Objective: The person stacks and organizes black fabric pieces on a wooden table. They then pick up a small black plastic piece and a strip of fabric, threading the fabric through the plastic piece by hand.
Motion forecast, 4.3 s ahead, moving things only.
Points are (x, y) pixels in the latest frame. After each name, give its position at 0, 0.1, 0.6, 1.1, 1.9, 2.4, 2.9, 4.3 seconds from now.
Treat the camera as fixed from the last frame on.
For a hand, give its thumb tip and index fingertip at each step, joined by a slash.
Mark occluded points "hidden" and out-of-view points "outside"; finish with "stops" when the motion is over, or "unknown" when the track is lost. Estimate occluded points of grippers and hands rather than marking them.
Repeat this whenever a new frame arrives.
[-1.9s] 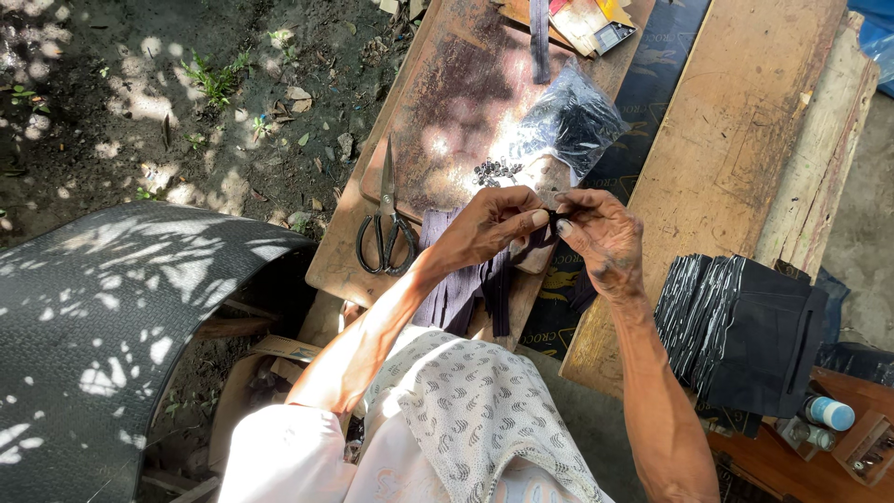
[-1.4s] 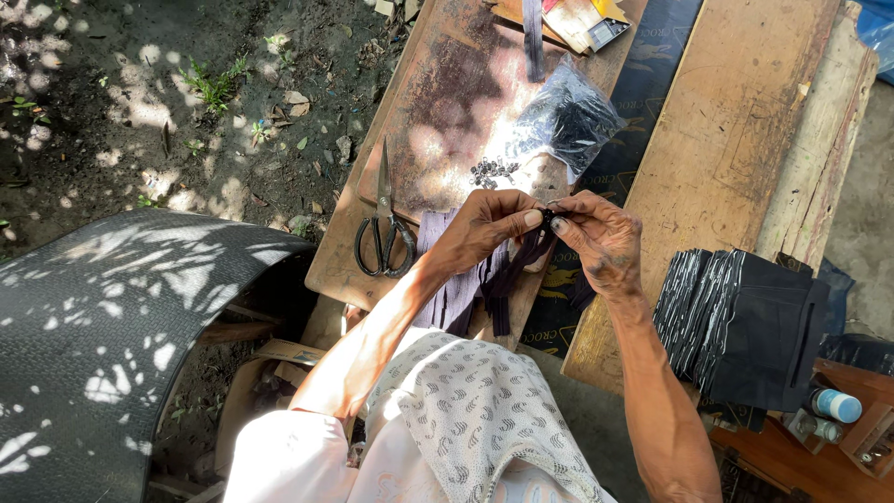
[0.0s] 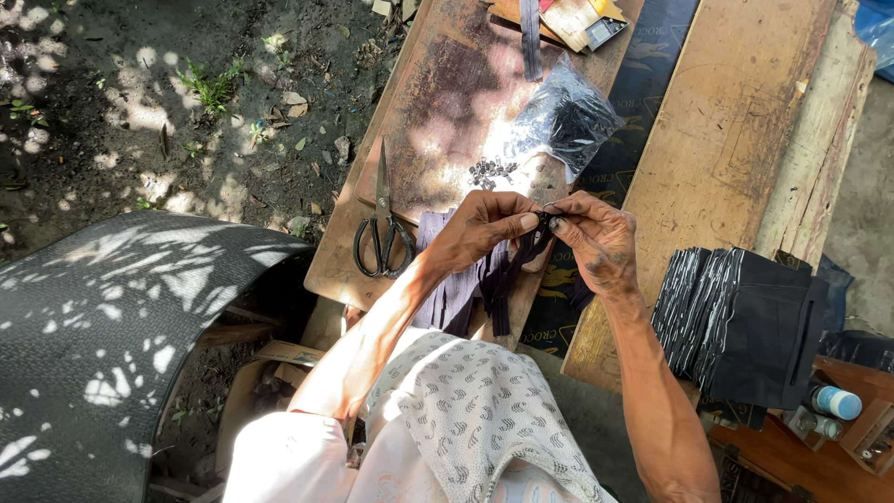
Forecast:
left hand: (534, 221)/(542, 223) (534, 220)/(542, 222) (538, 220)/(541, 226) (545, 211)/(541, 219) (547, 217)/(548, 224) (547, 211)/(551, 211) (541, 209)/(542, 212) (527, 183)/(533, 191)
right hand: (557, 226)/(557, 211) (557, 225)/(556, 212) (555, 222)/(558, 208) (556, 219)/(560, 208) (560, 221)/(565, 215) (562, 214)/(583, 198) (536, 230)/(551, 209) (551, 207)/(554, 204)

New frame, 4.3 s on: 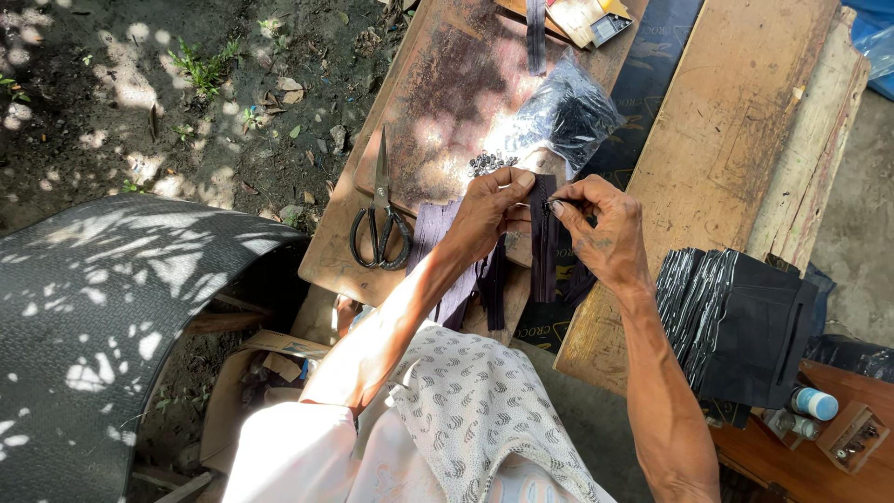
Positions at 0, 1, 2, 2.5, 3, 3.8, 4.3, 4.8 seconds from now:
dark purple zipper strip: (543, 238) (537, 262) (539, 258) (539, 256) (531, 251) stops
small black zipper slider: (549, 204) (567, 212) (563, 212) (562, 213) (556, 199) (552, 218) stops
left hand: (529, 179)/(535, 188) (551, 238)/(554, 213) (552, 217)/(556, 225) (552, 216)/(554, 227) (543, 205)/(544, 213) (544, 218)/(541, 227) (548, 222)/(546, 227) (550, 220)/(548, 224)
right hand: (554, 205)/(557, 202) (578, 218)/(584, 204) (571, 214)/(570, 202) (567, 217)/(567, 207) (575, 209)/(571, 187) (564, 233)/(572, 194) (572, 244)/(560, 219) (567, 241)/(563, 221)

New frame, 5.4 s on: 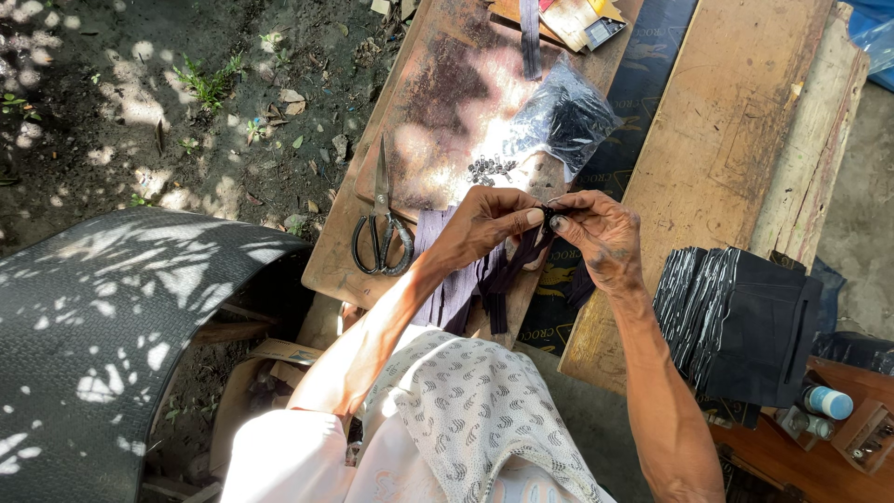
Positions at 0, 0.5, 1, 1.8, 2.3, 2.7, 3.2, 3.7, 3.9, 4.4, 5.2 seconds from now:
dark purple zipper strip: (528, 247) (529, 247) (532, 254) (533, 255) (546, 248) (545, 247) (542, 247) (538, 243) (532, 240) (530, 242) (595, 250)
left hand: (538, 216)/(544, 220) (536, 219)/(542, 219) (534, 218)/(540, 221) (534, 221)/(535, 225) (545, 211)/(547, 216) (545, 212)/(541, 221) (542, 204)/(542, 211) (539, 195)/(542, 208) (540, 193)/(534, 213) (539, 180)/(533, 194) (498, 188)/(501, 186)
right hand: (558, 222)/(560, 205) (558, 224)/(560, 206) (557, 227)/(561, 204) (558, 227)/(560, 209) (566, 218)/(578, 203) (561, 216)/(569, 205) (575, 211)/(582, 195) (555, 219)/(555, 211) (553, 208)/(550, 208) (544, 224)/(550, 198) (511, 263)/(515, 239)

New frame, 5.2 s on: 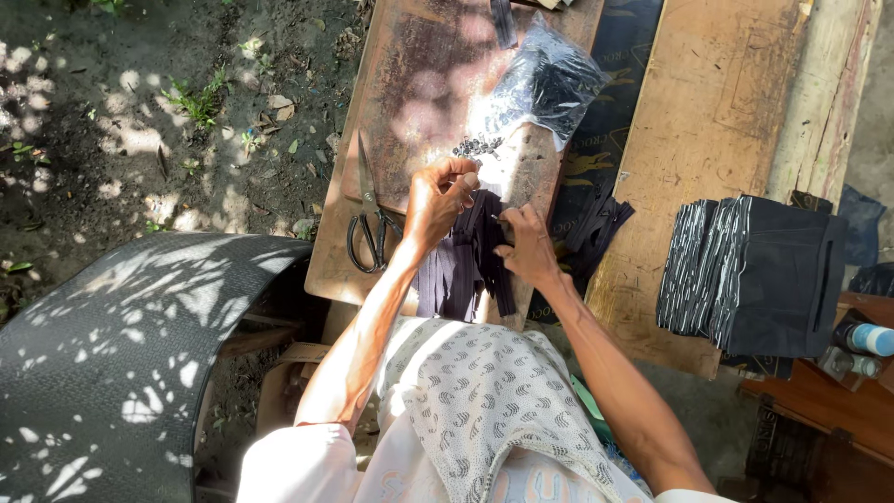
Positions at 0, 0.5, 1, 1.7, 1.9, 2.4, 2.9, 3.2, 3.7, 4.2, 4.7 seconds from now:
dark purple zipper strip: (499, 265) (497, 218) (493, 221) (477, 240) (449, 230) (439, 226) (452, 225) (470, 233) (476, 244) (478, 246) (478, 231)
small black zipper slider: hidden hidden hidden hidden hidden (481, 153) (484, 166) (492, 188) (497, 200) (499, 201) (494, 193)
left hand: (472, 174)/(475, 171) (497, 186)/(497, 173) (503, 189)/(505, 178) (482, 210)/(483, 203) (451, 203)/(444, 199) (440, 194)/(434, 205) (455, 192)/(461, 191) (482, 198)/(484, 198) (486, 206)/(493, 208) (489, 207)/(494, 211) (483, 197)/(488, 208)
right hand: (501, 246)/(502, 221) (514, 209)/(519, 194) (514, 189)/(514, 184) (499, 183)/(490, 185) (504, 175)/(498, 173) (495, 158)/(492, 168) (484, 168)/(482, 163) (507, 181)/(503, 172) (508, 202)/(503, 186) (503, 203)/(499, 187) (504, 201)/(509, 170)

